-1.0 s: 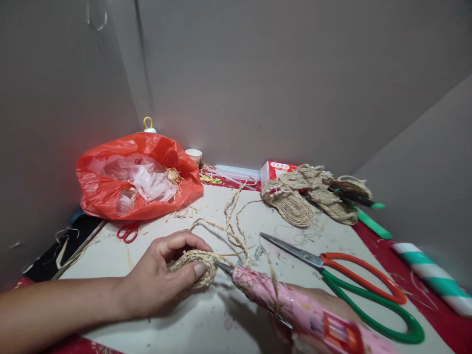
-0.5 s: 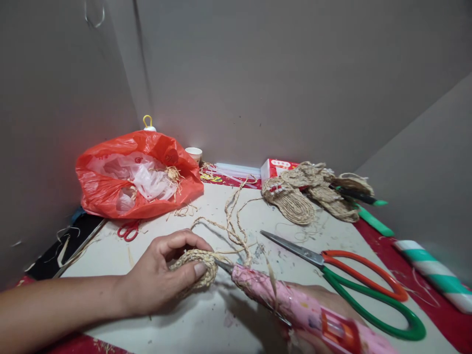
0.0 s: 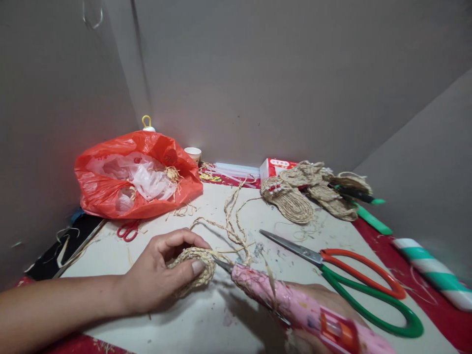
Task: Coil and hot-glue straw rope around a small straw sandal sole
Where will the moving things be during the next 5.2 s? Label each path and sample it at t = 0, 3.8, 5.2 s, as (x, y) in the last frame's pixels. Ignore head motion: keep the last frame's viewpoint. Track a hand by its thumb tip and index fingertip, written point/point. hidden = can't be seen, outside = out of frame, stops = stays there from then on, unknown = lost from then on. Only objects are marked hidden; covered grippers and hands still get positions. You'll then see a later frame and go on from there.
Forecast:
small woven straw sandal sole: (196, 266) (175, 254) (180, 264)
pink hot glue gun: (301, 308) (175, 339) (175, 339)
braided straw rope: (235, 231) (208, 244) (203, 256)
left hand: (203, 262)/(206, 252) (183, 253)/(189, 238) (188, 241)/(189, 232)

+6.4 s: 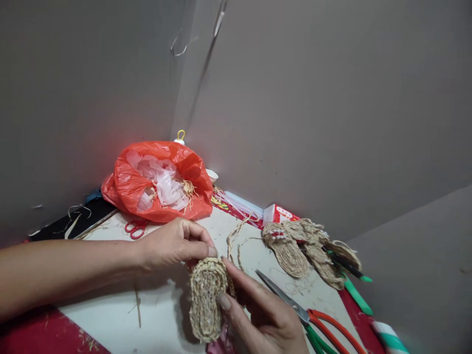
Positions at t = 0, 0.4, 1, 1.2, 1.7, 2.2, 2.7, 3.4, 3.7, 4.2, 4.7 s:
small woven straw sandal sole: (208, 297) (213, 290) (218, 280) (217, 281) (209, 281) (204, 297) (200, 326) (201, 323) (209, 290) (216, 273) (234, 259)
braided straw rope: (230, 246) (233, 240) (236, 243) (236, 242) (232, 245) (229, 316) outside outside (238, 306) (243, 292) (260, 273)
left hand: (222, 249)/(213, 258) (218, 250)/(212, 251) (217, 256)/(217, 264) (215, 244)/(216, 242) (225, 261)/(218, 264) (229, 276)/(224, 283) (235, 310)/(222, 313) (236, 303)/(224, 311) (228, 269)/(227, 275) (225, 260)/(228, 255) (203, 224)/(207, 227)
right hand: (225, 295)/(223, 261) (228, 290)/(228, 259) (232, 300)/(235, 266) (236, 291)/(239, 260) (238, 286)/(235, 265) (233, 289)/(231, 269) (239, 313)/(238, 295) (238, 302)/(238, 290) (255, 277)/(232, 261) (221, 283)/(214, 299) (240, 268)/(243, 290)

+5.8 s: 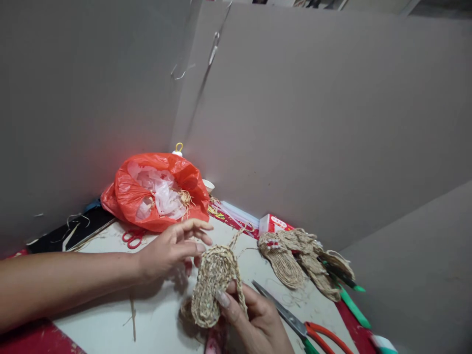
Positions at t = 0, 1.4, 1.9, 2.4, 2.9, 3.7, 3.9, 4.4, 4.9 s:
small woven straw sandal sole: (213, 285) (204, 301) (200, 297) (200, 292) (201, 285) (204, 274) (216, 267) (221, 267) (217, 264)
braided straw rope: (240, 290) (229, 292) (226, 291) (224, 296) (222, 310) (220, 306) (236, 306) (192, 309) (229, 236)
left hand: (211, 246)/(212, 236) (224, 275)/(224, 273) (223, 271)/(223, 270) (220, 266)/(221, 260) (215, 260)/(217, 254) (220, 268)/(219, 247) (222, 276)/(225, 242) (226, 290)/(232, 260) (213, 286)/(223, 252)
right hand: (218, 292)/(218, 310) (231, 301)/(226, 287) (229, 300)/(224, 286) (222, 302)/(219, 287) (211, 308)/(216, 283) (204, 307)/(216, 268) (217, 299)/(226, 258) (214, 309)/(215, 256) (232, 292)/(239, 256)

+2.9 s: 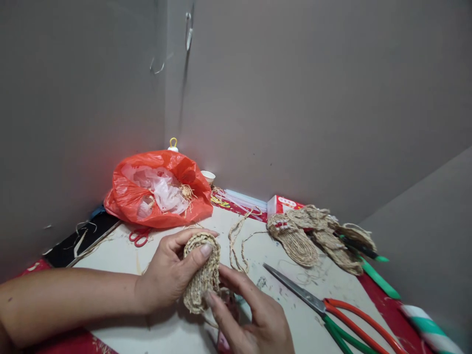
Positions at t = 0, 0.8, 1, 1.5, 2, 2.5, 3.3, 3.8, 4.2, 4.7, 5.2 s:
small woven straw sandal sole: (201, 273) (204, 262) (215, 254) (219, 253) (216, 252) (218, 258) (225, 267) (225, 271) (223, 274) (226, 262) (215, 257)
braided straw rope: (223, 294) (221, 291) (237, 289) (193, 296) (225, 222) (218, 223) (215, 227) (212, 236) (213, 238) (217, 228) (220, 223)
left hand: (211, 247)/(215, 241) (216, 254)/(216, 235) (217, 261)/(221, 229) (221, 275)/(229, 245) (213, 273)/(220, 238) (208, 275)/(217, 241) (209, 279)/(223, 248) (213, 281)/(227, 255) (212, 281)/(227, 255) (208, 275)/(225, 247) (211, 279)/(218, 238)
right hand: (214, 294)/(216, 270) (208, 294)/(215, 255) (220, 285)/(225, 245) (217, 295)/(214, 244) (232, 276)/(237, 241) (226, 267)/(223, 244) (226, 269)/(228, 256) (224, 271)/(222, 271) (231, 265)/(226, 262) (252, 253)/(239, 238) (219, 272)/(216, 273)

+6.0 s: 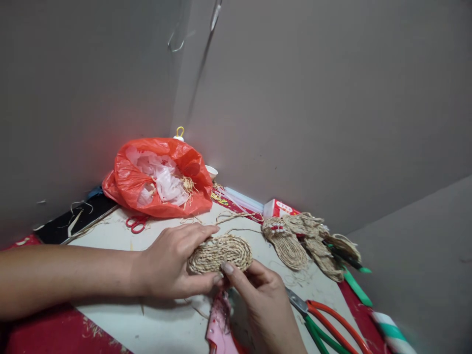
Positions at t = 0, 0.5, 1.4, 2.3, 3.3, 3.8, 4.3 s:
small woven straw sandal sole: (219, 255) (222, 254) (221, 254) (202, 218) (212, 226) (219, 232) (229, 245)
braided straw rope: (223, 219) (223, 219) (223, 217) (168, 269) (182, 284) (200, 301) (192, 306)
left hand: (218, 281)/(222, 234) (218, 279)/(217, 244) (216, 270)/(214, 249) (190, 212)/(206, 223) unknown
right hand: (222, 262)/(222, 270) (223, 261)/(222, 267) (221, 260)/(226, 281) (250, 245)/(229, 249) (242, 253)/(237, 263) (235, 267)/(241, 261) (228, 266)/(223, 262)

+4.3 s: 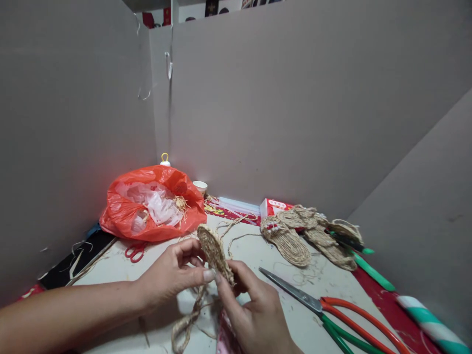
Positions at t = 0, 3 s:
small woven straw sandal sole: (215, 255) (187, 273)
braided straw rope: (186, 323) (213, 264)
left hand: (215, 275)/(215, 260) (203, 259)/(204, 256)

